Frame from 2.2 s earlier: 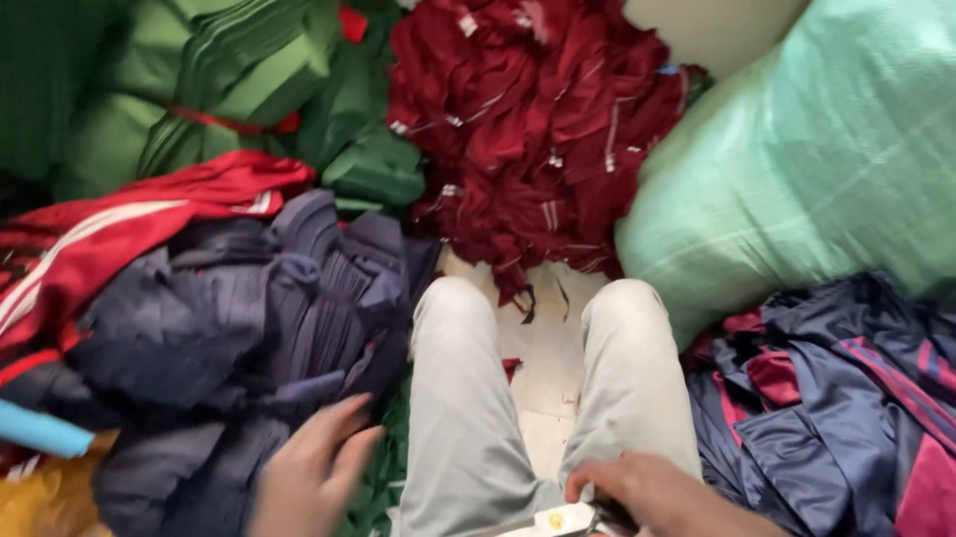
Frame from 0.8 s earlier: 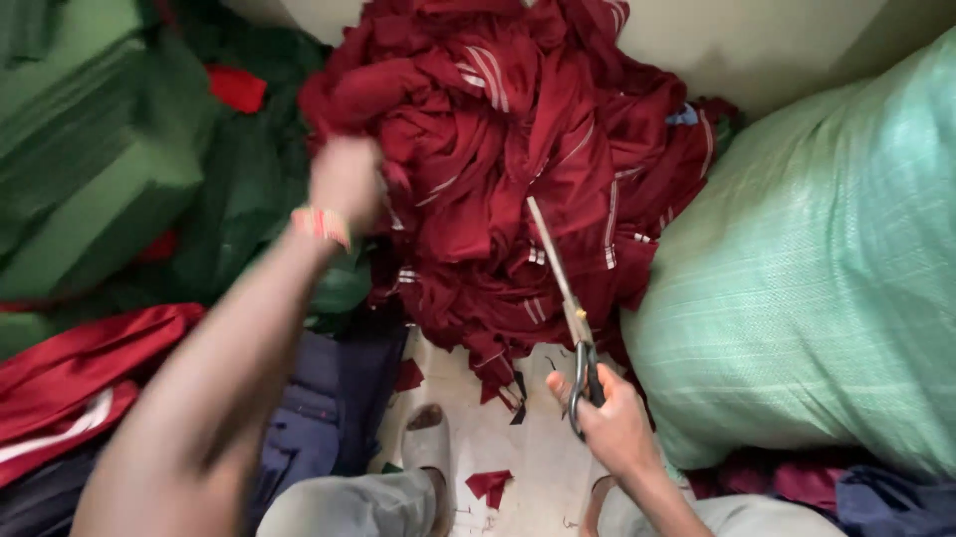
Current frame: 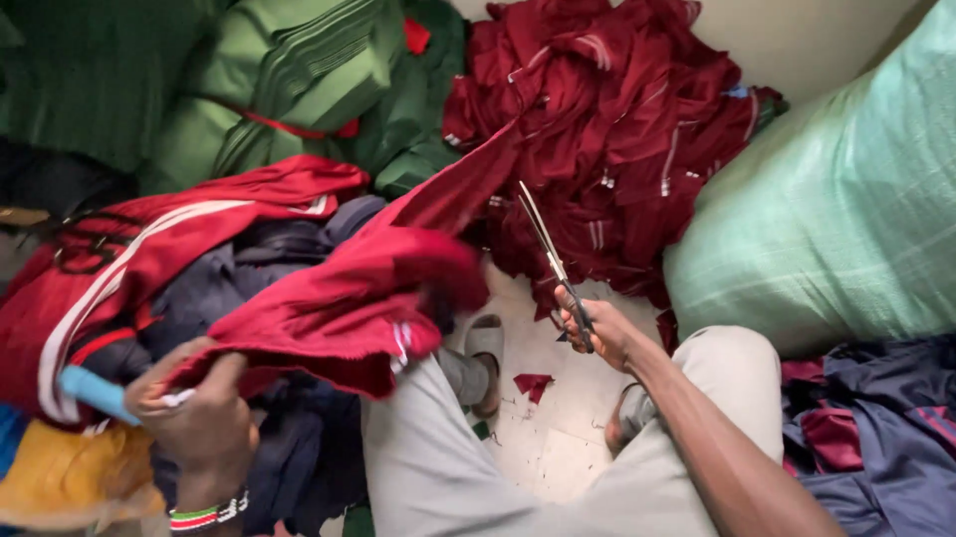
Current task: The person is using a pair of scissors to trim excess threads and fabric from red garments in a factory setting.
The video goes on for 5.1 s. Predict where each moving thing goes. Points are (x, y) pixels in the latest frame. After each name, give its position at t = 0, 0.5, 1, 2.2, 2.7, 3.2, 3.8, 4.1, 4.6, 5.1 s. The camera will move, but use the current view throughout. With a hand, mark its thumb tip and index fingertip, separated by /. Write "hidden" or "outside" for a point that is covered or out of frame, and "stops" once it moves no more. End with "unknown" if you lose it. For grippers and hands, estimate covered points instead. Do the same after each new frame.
large black-handled scissors: (559, 270) (580, 236) (548, 268) (540, 346) (515, 322) (550, 334) (568, 341) (561, 328) (561, 329) (561, 309)
red track pants with white stripes: (351, 298) (324, 370) (392, 377) (427, 405) (432, 405) (442, 413) (460, 420) (453, 406) (458, 398) (462, 397)
left hand: (226, 356)/(223, 347) (137, 430)/(142, 424) (338, 474)/(350, 413) (341, 399)/(337, 404) (347, 420)/(342, 425) (425, 395)/(415, 330) (475, 303)/(469, 304) (443, 259)/(442, 256) (459, 263)/(449, 253) (468, 259)/(469, 232)
right hand: (562, 287)/(564, 320) (585, 243)/(591, 281) (547, 278)/(572, 306) (548, 341)/(576, 375) (545, 323)/(546, 361) (557, 342)/(572, 372) (591, 349)/(601, 383) (595, 332)/(591, 370) (601, 328)/(595, 369) (599, 315)/(589, 353)

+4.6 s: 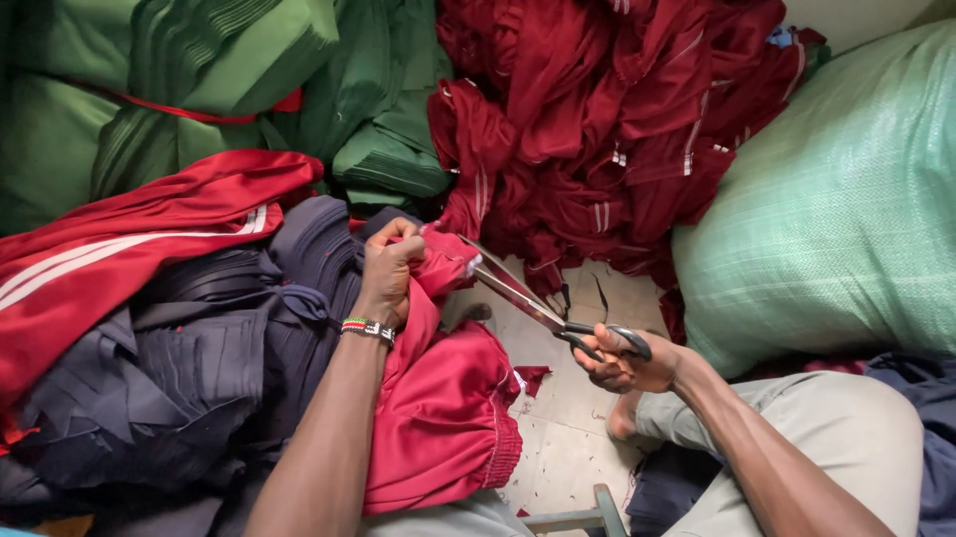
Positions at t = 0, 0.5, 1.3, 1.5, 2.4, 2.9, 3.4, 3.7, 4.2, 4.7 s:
large black-handled scissors: (550, 319) (549, 300) (558, 287) (556, 287) (560, 284) (562, 282) (554, 281) (584, 317) (863, 410) outside
red track pants with white stripes: (438, 403) (446, 396) (465, 388) (466, 387) (474, 387) (483, 382) (485, 370) (530, 434) (701, 384) (751, 488)
left hand: (422, 256)/(409, 245) (433, 248)/(430, 213) (472, 250)/(476, 193) (474, 252)/(482, 198) (493, 251)/(505, 207) (502, 254)/(521, 215) (508, 203)/(495, 175) (547, 400)/(551, 316) (690, 364)/(702, 350) (625, 416)/(647, 416)
right hand: (596, 317)/(590, 362) (594, 306)/(584, 348) (588, 325)/(592, 345) (577, 335)/(598, 348) (578, 312)/(582, 340) (586, 302)/(584, 336) (529, 353)/(552, 337) (560, 393)/(581, 382) (755, 500)/(812, 504) (817, 486)/(853, 489)

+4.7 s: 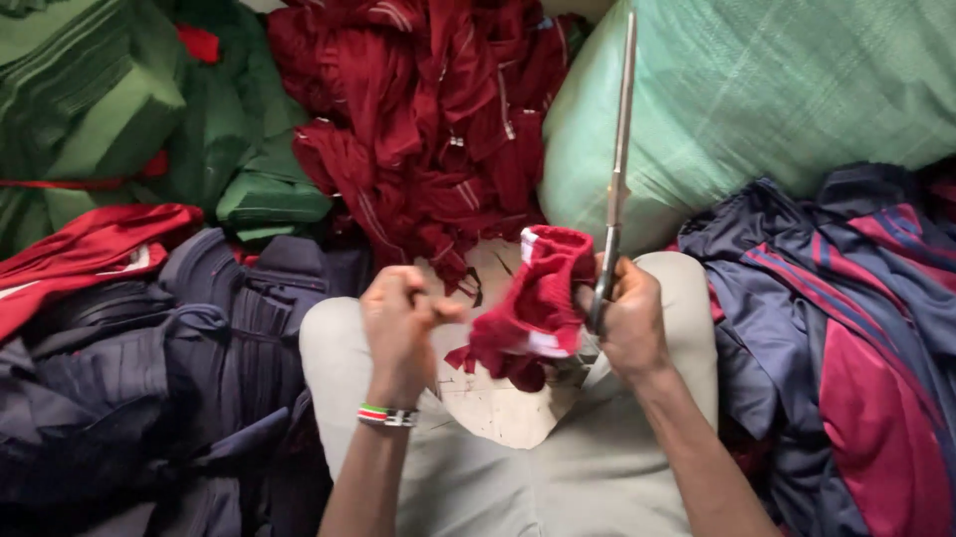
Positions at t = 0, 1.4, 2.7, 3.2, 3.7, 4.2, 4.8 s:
large black-handled scissors: (615, 198) (602, 167) (501, 233) (513, 342) (510, 338) (473, 255) (542, 240)
red track pants with white stripes: (530, 306) (503, 315) (474, 370) (434, 374) (441, 374) (462, 379) (495, 375)
left hand: (422, 282)/(436, 276) (468, 368)/(453, 360) (462, 334)/(467, 327) (432, 333)/(428, 318) (430, 348)/(431, 332) (441, 358)/(454, 339) (480, 374)/(487, 359)
right hand: (567, 287)/(585, 278) (550, 279)/(587, 262) (482, 334)/(511, 320) (537, 454)/(567, 404) (534, 424)/(564, 399) (482, 349)/(504, 340) (515, 345)/(543, 335)

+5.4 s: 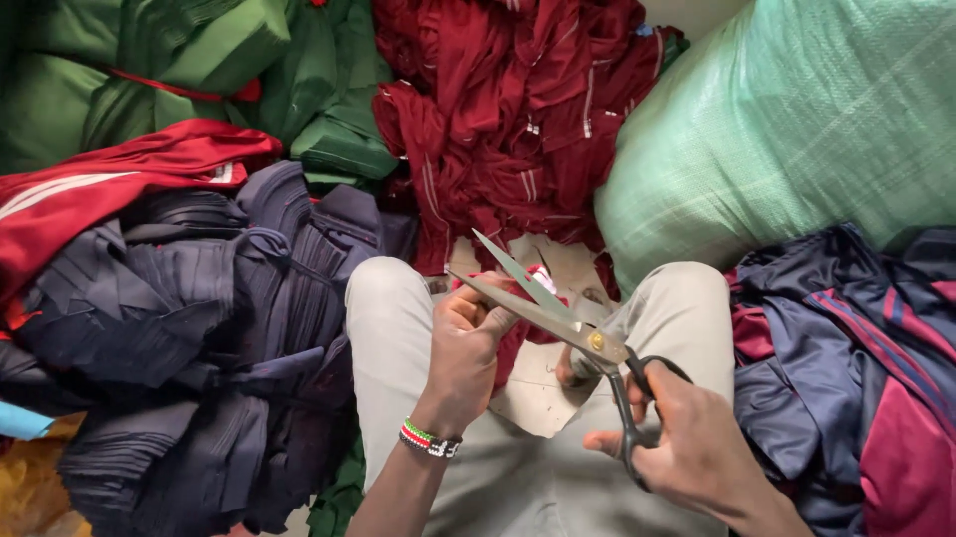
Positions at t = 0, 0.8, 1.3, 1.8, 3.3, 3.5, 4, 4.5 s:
large black-handled scissors: (596, 343) (587, 337) (656, 250) hidden (567, 243) (599, 273) (571, 292) (574, 292)
red track pants with white stripes: (515, 331) (527, 347) (591, 366) hidden (535, 359) (529, 344) (513, 338) (520, 339)
left hand: (520, 306)/(520, 289) (522, 326)/(523, 322) (598, 369)/(574, 344) (680, 483)/(646, 478) (495, 263)/(492, 263) (459, 263)/(467, 259) (463, 287)/(455, 261) (448, 271)/(447, 258)
right hand: (588, 448)/(633, 411) (597, 419)/(612, 412) (639, 336)/(642, 334) unknown

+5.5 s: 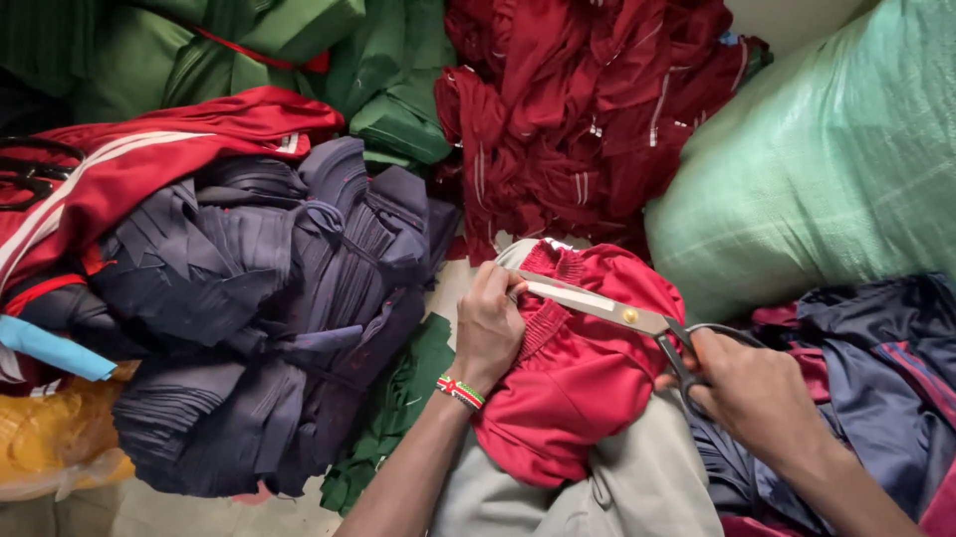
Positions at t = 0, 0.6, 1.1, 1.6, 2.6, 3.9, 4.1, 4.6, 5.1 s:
large black-handled scissors: (630, 316) (652, 315) (618, 312) (647, 309) (642, 297) (596, 257) (601, 209) (630, 281) (650, 292)
left hand: (513, 289)/(519, 289) (504, 297)/(508, 296) (475, 297)/(482, 295) (487, 312)/(482, 308) (466, 301)/(471, 299) (492, 290)/(502, 294) (492, 287)/(499, 280) (520, 290)/(521, 285) (535, 307)/(518, 290)
right hand: (673, 390)/(707, 364) (701, 389)/(745, 365) (674, 378)/(699, 359) (695, 386)/(741, 348) (693, 370)/(735, 340) (611, 329)/(655, 327) (604, 286)/(649, 291) (645, 361)/(694, 353) (665, 367)/(723, 362)

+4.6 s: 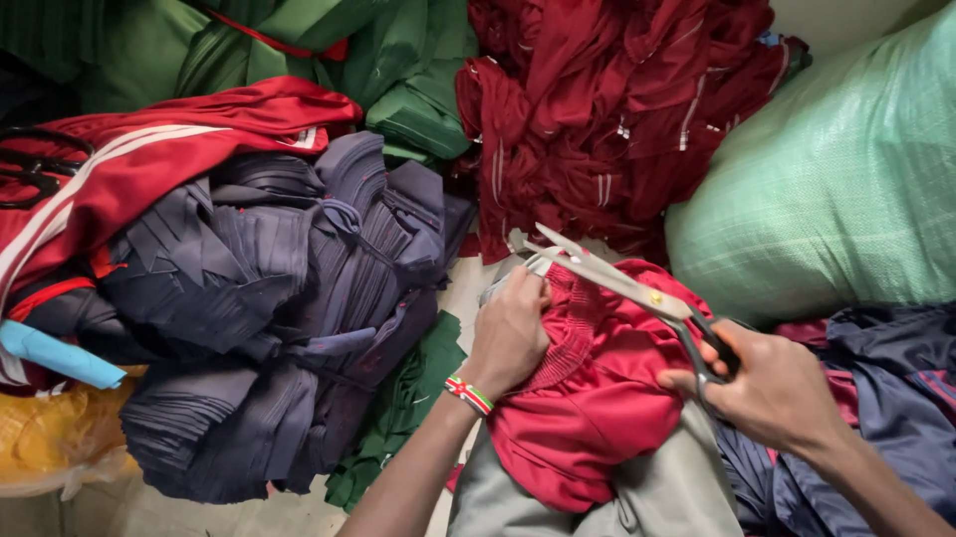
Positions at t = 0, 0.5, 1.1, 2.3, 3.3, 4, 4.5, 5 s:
large black-handled scissors: (656, 300) (677, 313) (731, 120) (794, 454) (831, 522) outside outside outside
red track pants with white stripes: (590, 388) (597, 387) (654, 343) (743, 414) (774, 411) (789, 417) (786, 416) (762, 405)
left hand: (540, 304)/(541, 299) (558, 326)/(541, 307) (576, 349)/(580, 336) (687, 440)/(658, 448) (770, 466)/(765, 465) (770, 476)/(789, 464) (734, 474)/(760, 451) (714, 441)/(724, 443)
right hand: (668, 385)/(720, 380) (690, 393)/(752, 391) (734, 228)/(755, 214) (751, 531)/outside outside outside outside outside

